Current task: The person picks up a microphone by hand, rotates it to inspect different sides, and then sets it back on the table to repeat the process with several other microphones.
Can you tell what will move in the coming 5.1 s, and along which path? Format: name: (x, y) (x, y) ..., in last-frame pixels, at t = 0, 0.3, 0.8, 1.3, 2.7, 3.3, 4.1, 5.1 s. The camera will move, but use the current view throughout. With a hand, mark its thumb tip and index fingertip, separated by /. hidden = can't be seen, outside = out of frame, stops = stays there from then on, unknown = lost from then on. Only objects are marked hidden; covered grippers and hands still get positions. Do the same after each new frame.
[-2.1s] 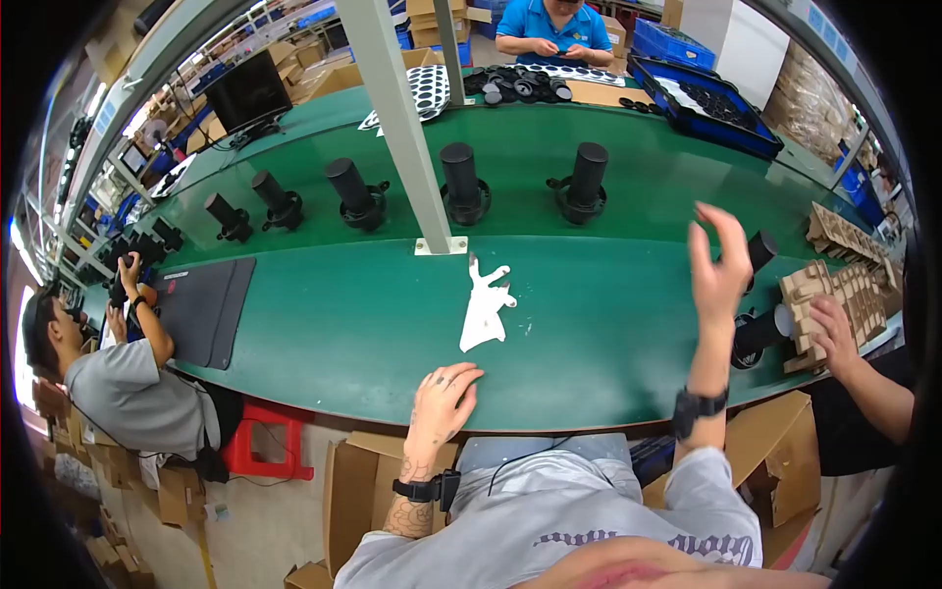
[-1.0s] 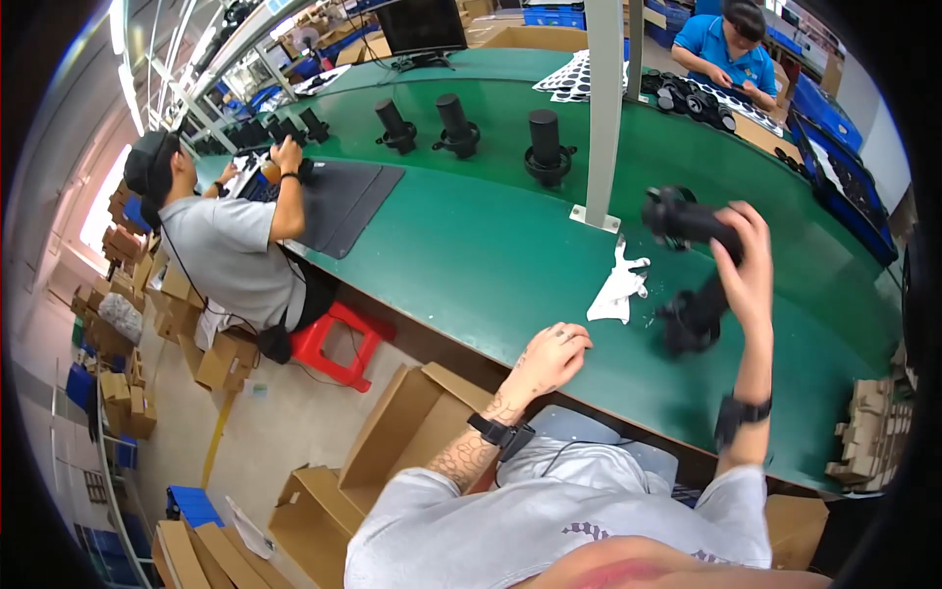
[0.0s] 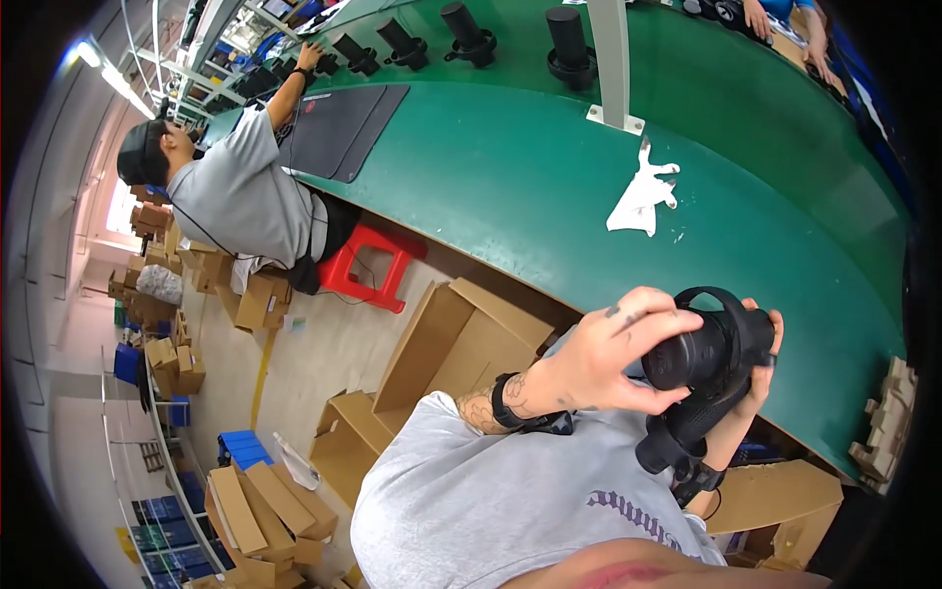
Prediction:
black microphone with ring mount: (706, 348) (711, 345) (716, 369) (712, 387) (692, 417) (805, 283) (828, 285) (808, 273)
black microphone with ring mount: (680, 430) (677, 437) (683, 452) (686, 474) hidden (696, 393) (719, 390) (714, 392)
left hand: (673, 387)/(693, 315) (654, 417)/(685, 373) (655, 425)/(688, 450) (660, 475)/(657, 471) (625, 476)/(633, 481) (685, 370)/(715, 320) (678, 443)/(716, 420) (667, 457)/(671, 464)
right hand: (757, 357)/(769, 308) (758, 333)/(742, 278) (754, 350)/(738, 283) (755, 363)/(744, 297) (737, 377)/(725, 310) (795, 342)/(785, 308) (814, 336)/(805, 315) (800, 324)/(787, 298)

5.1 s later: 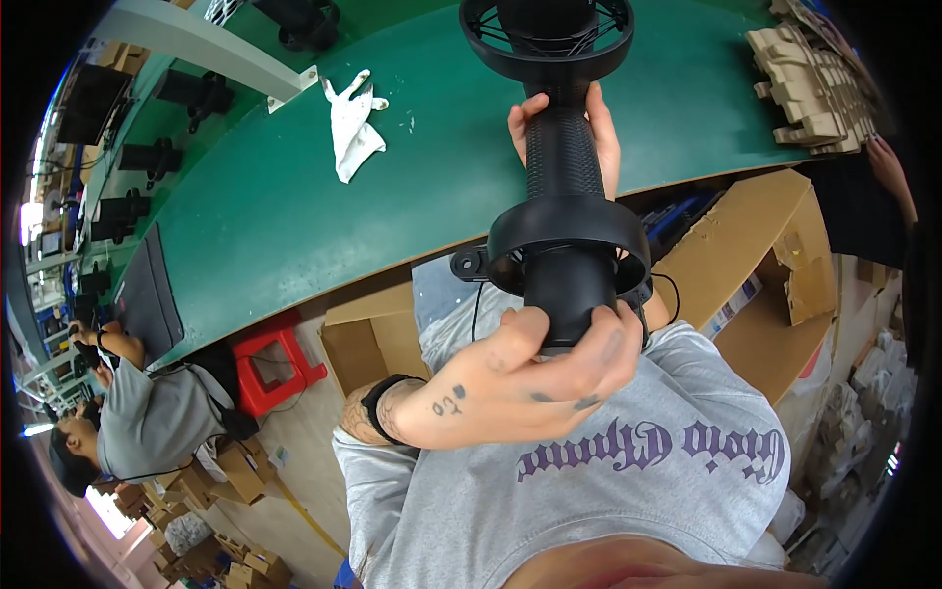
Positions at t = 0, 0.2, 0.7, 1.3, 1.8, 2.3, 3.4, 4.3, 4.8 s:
black microphone with ring mount: (549, 32) (552, 34) (604, 52) (667, 4) outside outside outside outside hidden
black microphone with ring mount: (567, 228) (573, 234) (577, 244) (725, 60) (692, 34) (686, 62) outside outside hidden
black microphone with ring mount: (194, 91) (194, 91) (194, 91) (194, 91) (194, 91) (194, 91) (194, 91) (452, 127) (449, 196)
black microphone with ring mount: (302, 21) (302, 21) (302, 21) (302, 21) (302, 21) (302, 21) (305, 16) (562, 227) (563, 260)
left hand: (563, 342)/(572, 345) (547, 357)/(557, 351) (532, 347)/(548, 355) (351, 269)/(360, 228) (326, 254)/(328, 221) (335, 250)/(337, 222) (333, 238)/(334, 224) (372, 255)/(321, 199) (470, 274)/(372, 222)
right hand: (601, 84)/(560, 76) (599, 88)/(562, 77) (599, 91)/(548, 88) (677, 22)/outside (719, 34)/(724, 21) (750, 42)/(752, 36) (249, 23)/(197, 44) (571, 109)/(556, 43) (537, 139)/(488, 96)

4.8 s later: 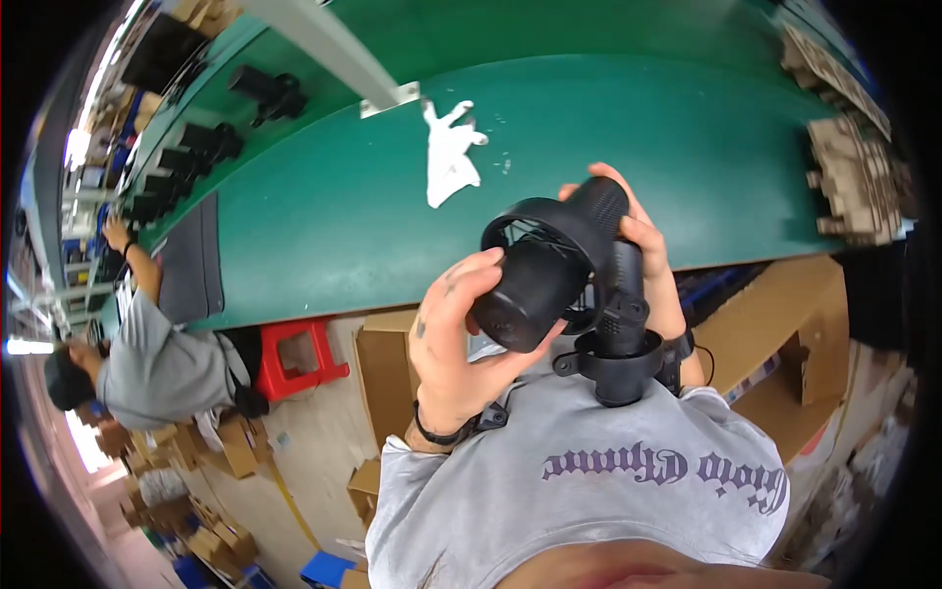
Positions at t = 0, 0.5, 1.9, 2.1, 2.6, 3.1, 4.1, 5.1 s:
black microphone with ring mount: (552, 258) (586, 282) (720, 139) (733, 107) (690, 99) (684, 99) (671, 121) (743, 97)
black microphone with ring mount: (621, 324) (629, 358) (639, 281) (638, 260) (628, 269) (638, 271) (643, 303) (762, 179)
left hand: (553, 328)/(493, 271) (559, 346)/(584, 345) (584, 346)/(548, 272) (605, 358)/(561, 263) (600, 345)/(588, 281) (600, 347)/(649, 345) (589, 394)/(611, 397) (410, 285)/(433, 258)
right hand: (627, 217)/(586, 162) (644, 233)/(590, 166) (741, 180)/(701, 142) (747, 173)/(707, 122) (722, 160)/(679, 136) (721, 160)/(676, 138) (703, 167)/(672, 142) (743, 88)/(757, 54)

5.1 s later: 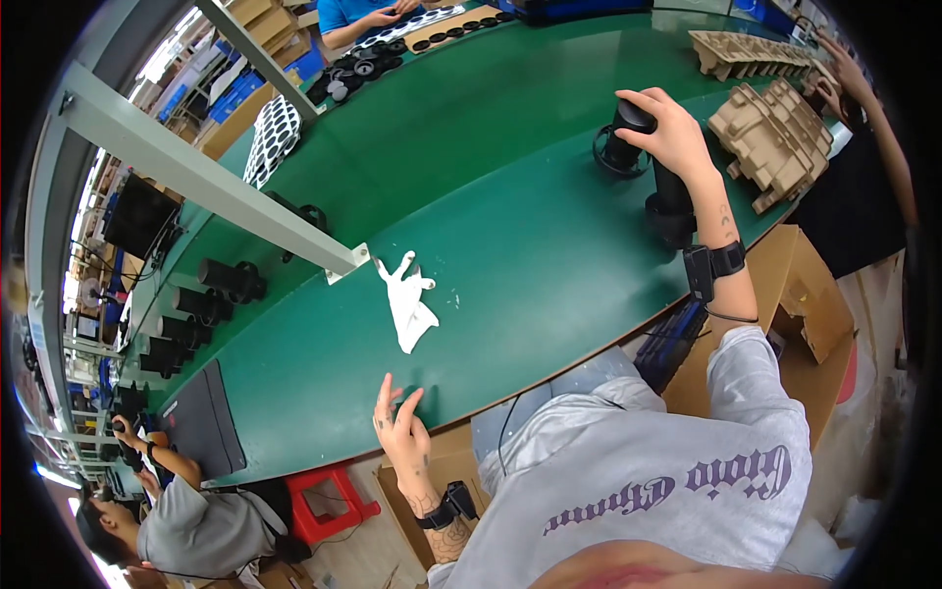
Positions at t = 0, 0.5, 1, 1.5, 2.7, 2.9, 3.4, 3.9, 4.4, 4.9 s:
black microphone with ring mount: (671, 203) (650, 192) (658, 186) stops
black microphone with ring mount: (233, 280) (233, 280) (233, 280) (233, 280) (348, 105) (449, 245) (524, 356) (550, 367) (551, 375) (552, 397)
black microphone with ring mount: (302, 224) (302, 224) (302, 224) (284, 210) (434, 183) (543, 325) (592, 384) (610, 415) (628, 414) hidden
left hand: (405, 418)/(418, 390) (357, 402)/(361, 381) (366, 387)/(357, 375) (378, 393)/(364, 379) (359, 388)/(346, 378) (392, 371)/(350, 344) (528, 413)/(463, 384) (552, 451)/(581, 447) (567, 463)/(596, 475) (571, 487)/(584, 480)
right hand: (625, 129)/(624, 89) (651, 136)/(649, 126) (292, 170)/(269, 137) (259, 205)/(215, 218) (423, 101)/(431, 74) (532, 220)/(533, 183) (585, 285)/(543, 235) (594, 290)/(532, 239) (592, 299)/(523, 243) (582, 330)/(503, 279)

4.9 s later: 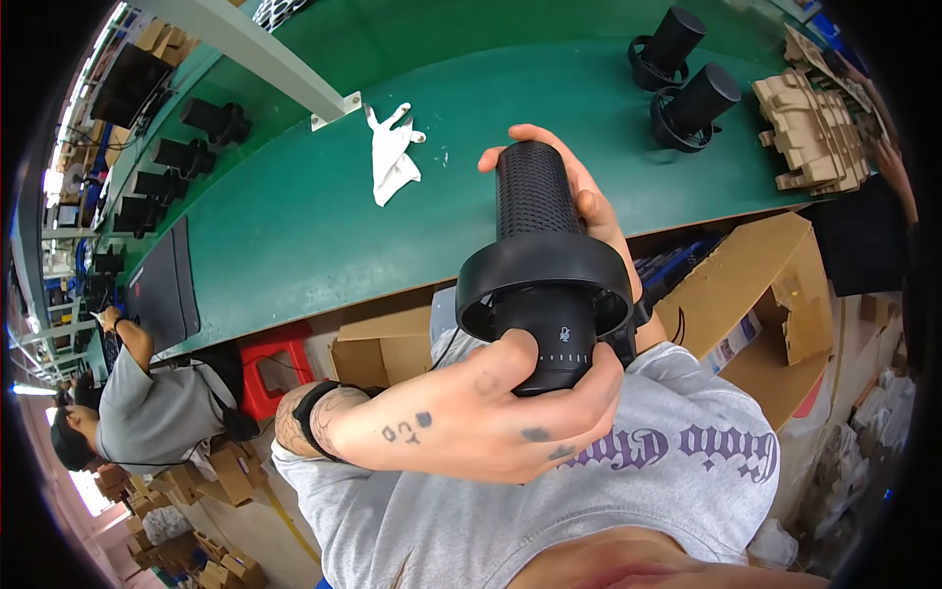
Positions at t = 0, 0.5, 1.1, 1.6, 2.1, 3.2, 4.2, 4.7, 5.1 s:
black microphone with ring mount: (542, 265) (578, 265) (607, 256) (563, 246) (630, 62) (597, 71) (616, 106) (651, 98) (662, 71)
black microphone with ring mount: hidden hidden (537, 304) (543, 259) (549, 215) (560, 245) (564, 270) (660, 175) (698, 147)
black microphone with ring mount: (215, 119) (215, 119) (215, 119) (215, 119) (215, 119) (215, 119) (215, 119) (215, 119) (290, 90)
left hand: (539, 386)/(556, 380) (556, 403)/(546, 395) (577, 395)/(568, 388) (565, 377)/(588, 360) (539, 290)/(482, 224) (544, 333)/(594, 350) (524, 368)/(538, 368) (350, 201)/(353, 183) (269, 69)/(255, 43)
right hand: (594, 194)/(509, 129) (628, 202)/(563, 118) (640, 201)/(602, 115) (637, 193)/(572, 114) (655, 118)/(602, 99) (633, 118)/(584, 87) (587, 120)/(530, 94) (702, 103)/(725, 63) (670, 74)/(668, 26)

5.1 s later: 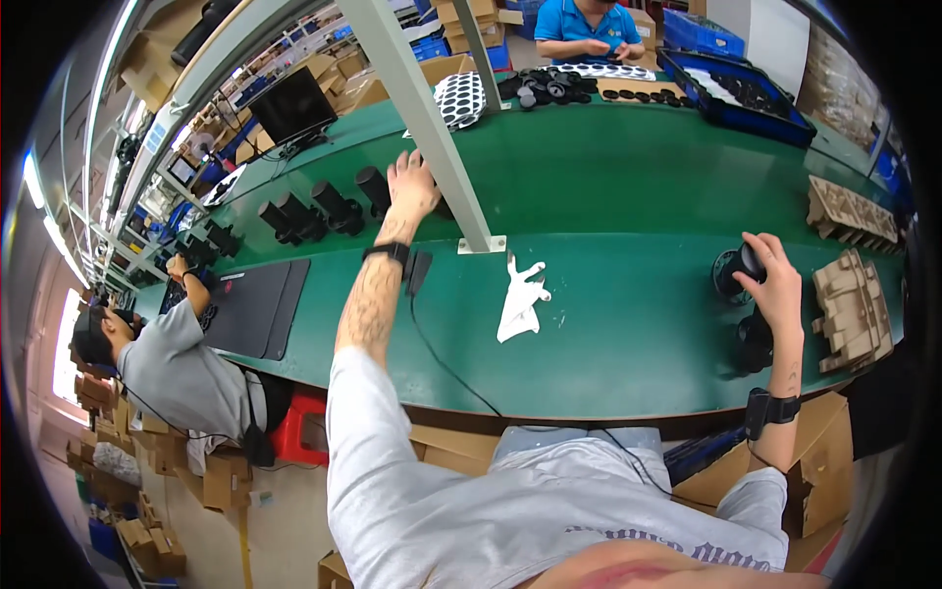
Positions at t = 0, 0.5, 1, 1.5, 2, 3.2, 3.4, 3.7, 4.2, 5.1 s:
black microphone with ring mount: (754, 342) (750, 344) (750, 345) (746, 345) (746, 347) (745, 325) (745, 325) hidden hidden hidden
black microphone with ring mount: (437, 202) (424, 195) (414, 212) (422, 210) (354, 204) (627, 381) (629, 383) (621, 382) (630, 390) (607, 406)
black microphone with ring mount: (375, 191) (375, 191) (375, 191) (375, 191) (361, 251) (583, 522) (578, 521) (582, 497) (583, 499) (557, 515)
left hand: (433, 179)/(428, 149) (421, 164)/(393, 156) (404, 189)/(384, 175) (418, 205)/(393, 183) (342, 212)/(309, 201) (511, 381)/(573, 375) (510, 381)/(566, 366) (489, 390)/(535, 349) (507, 383)/(547, 343) (500, 385)/(557, 371)
right hand: (745, 276)/(751, 233) (761, 303)/(789, 262) (754, 316)/(764, 298) (760, 309)/(762, 301) (763, 313)/(766, 303) (593, 472)/(659, 501) (601, 480)/(653, 483) (598, 472)/(661, 405) (620, 465)/(630, 455) (592, 489)/(590, 494)

